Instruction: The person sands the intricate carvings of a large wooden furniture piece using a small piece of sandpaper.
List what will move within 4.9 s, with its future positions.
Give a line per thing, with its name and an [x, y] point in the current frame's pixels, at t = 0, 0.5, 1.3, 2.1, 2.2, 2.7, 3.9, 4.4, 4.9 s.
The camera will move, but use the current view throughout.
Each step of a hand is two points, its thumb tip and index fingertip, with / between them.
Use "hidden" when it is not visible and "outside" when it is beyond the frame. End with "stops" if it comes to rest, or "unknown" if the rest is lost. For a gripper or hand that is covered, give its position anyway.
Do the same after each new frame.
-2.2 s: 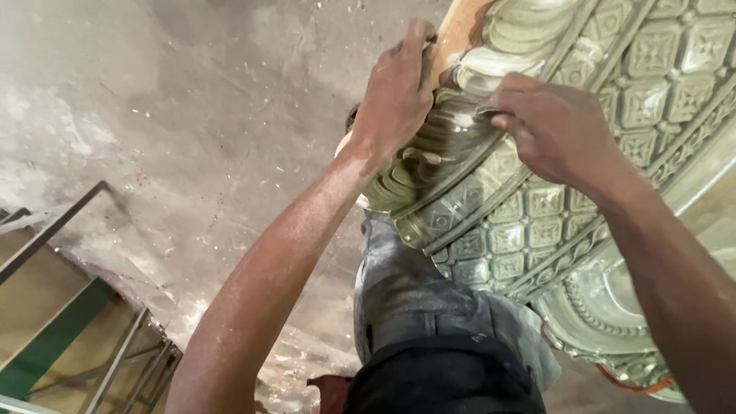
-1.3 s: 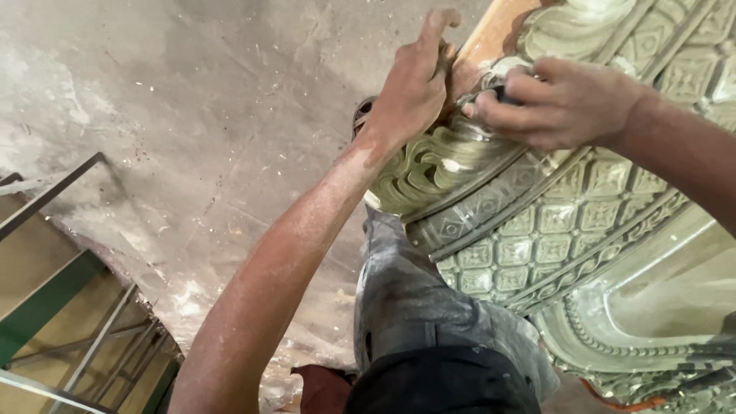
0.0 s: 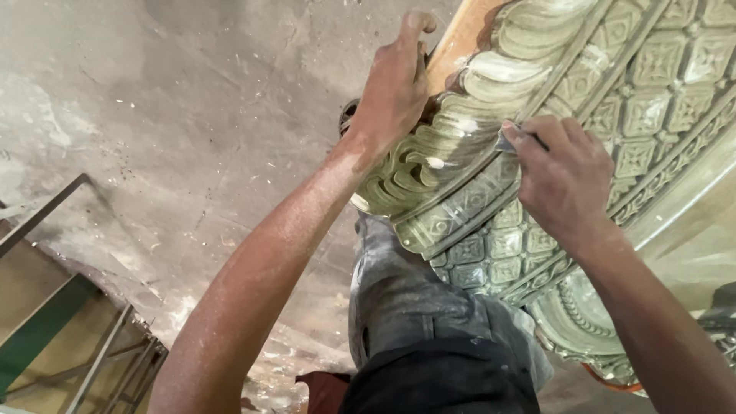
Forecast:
small dark gray sandpaper piece: [513, 139] [508, 137] [467, 96] [463, 116] [505, 127] [511, 131] [471, 156] [493, 142] [437, 131]
folded wad of dark sandpaper: [422, 53] [425, 51] hidden hidden hidden hidden hidden [347, 115] [354, 115]
left hand: [422, 53]/[430, 25] [419, 54]/[431, 23] [425, 61]/[428, 5] [420, 60]/[429, 18] [416, 58]/[424, 15] [411, 66]/[418, 12] [415, 45]/[422, 4] [362, 98]/[355, 100] [365, 99]/[356, 102]
right hand: [531, 143]/[509, 131] [531, 138]/[517, 140] [502, 110]/[444, 114] [484, 141]/[456, 124] [520, 139]/[489, 116] [530, 144]/[488, 129] [492, 169]/[464, 149] [522, 135]/[479, 129] [459, 143]/[432, 125]

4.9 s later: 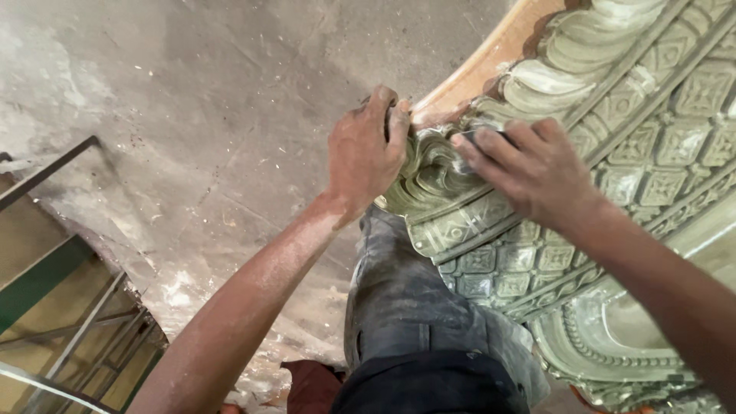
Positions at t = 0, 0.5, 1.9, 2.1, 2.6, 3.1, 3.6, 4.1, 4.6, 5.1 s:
small dark gray sandpaper piece: [470, 145] [503, 138] [494, 159] [448, 123] [450, 139] [502, 153] [459, 201] [400, 128] [376, 71] [401, 107]
folded wad of dark sandpaper: [389, 121] [395, 117] [392, 114] [392, 113] [390, 114] [389, 114] [455, 118] [529, 123] [521, 120] [516, 123]
left hand: [404, 105]/[393, 108] [402, 105]/[392, 106] [403, 101]/[393, 100] [401, 99]/[395, 100] [401, 100]/[392, 99] [399, 103]/[393, 97] [473, 229]/[476, 179] [410, 133]/[422, 105] [390, 132]/[410, 121] [365, 118]/[385, 135]
right hand: [492, 159]/[468, 138] [515, 156]/[479, 136] [510, 164]/[476, 146] [496, 142]/[452, 134] [466, 153]/[455, 138] [497, 164]/[483, 146] [471, 206]/[456, 191] [511, 133]/[526, 113] [495, 129]/[513, 105] [493, 132]/[509, 108]

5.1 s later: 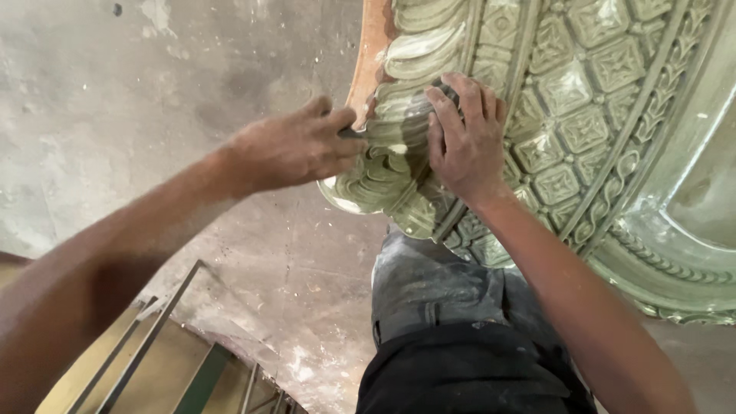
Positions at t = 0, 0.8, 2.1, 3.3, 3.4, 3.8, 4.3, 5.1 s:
small dark gray sandpaper piece: [350, 133] [354, 157] [379, 166] [384, 174] [383, 168] [382, 149] [380, 153] hidden
folded wad of dark sandpaper: [449, 95] [449, 97] [449, 99] [485, 106] [487, 96] [482, 103] [482, 102] [481, 109]
left hand: [326, 156]/[347, 161] [335, 163]/[348, 170] [369, 190]/[384, 184] [371, 164]/[396, 154] [383, 164]/[409, 147] [370, 171]/[387, 175] [356, 173]/[376, 171] [341, 147]/[366, 160]
right hand: [435, 113]/[433, 88] [435, 115]/[432, 87] [438, 113]/[439, 88] [477, 93]/[490, 69] [476, 93]/[490, 68] [472, 97]/[487, 73] [470, 98]/[485, 74] [470, 103]/[484, 81]

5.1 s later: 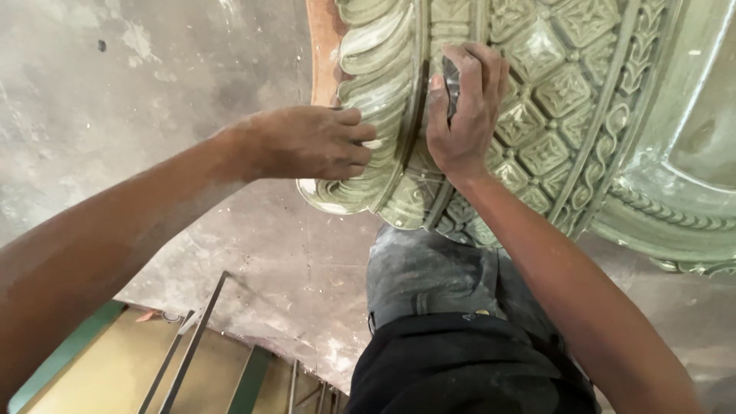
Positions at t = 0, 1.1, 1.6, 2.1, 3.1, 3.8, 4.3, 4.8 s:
small dark gray sandpaper piece: hidden [353, 138] [362, 155] [368, 159] [367, 162] [364, 187] [368, 184] [373, 181]
left hand: [320, 150]/[347, 157] [337, 164]/[349, 164] [332, 176]/[349, 168] [352, 190]/[360, 174] [360, 197]/[370, 182] [351, 194]/[364, 174] [374, 200]/[383, 184] [367, 208]/[377, 189]
right hand: [438, 79]/[447, 53] [440, 74]/[451, 48] [430, 75]/[444, 44] [429, 76]/[440, 46] [424, 77]/[431, 47] stops

